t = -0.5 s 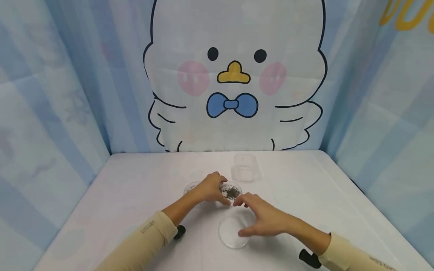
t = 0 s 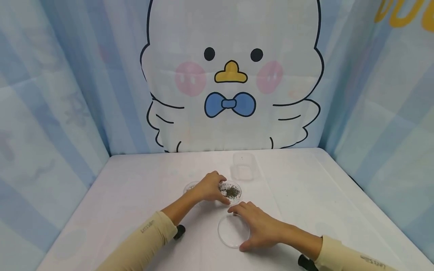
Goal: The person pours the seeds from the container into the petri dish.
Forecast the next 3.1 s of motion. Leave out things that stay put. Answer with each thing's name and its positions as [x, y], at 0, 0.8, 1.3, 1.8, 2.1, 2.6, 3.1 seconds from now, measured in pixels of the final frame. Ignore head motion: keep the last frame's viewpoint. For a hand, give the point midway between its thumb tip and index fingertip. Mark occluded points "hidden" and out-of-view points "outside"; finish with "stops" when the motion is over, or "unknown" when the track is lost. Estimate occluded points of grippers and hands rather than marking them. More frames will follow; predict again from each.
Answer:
clear round petri dish lid: [234, 230] [264, 200] [266, 189] [263, 181] [258, 179] [242, 182] [228, 190]
left hand: [229, 190] [229, 190] [229, 190] [229, 190] [229, 190] [227, 186] [206, 178]
right hand: [236, 229] [265, 196] [263, 182] [259, 175] [255, 176] [242, 181] [225, 190]

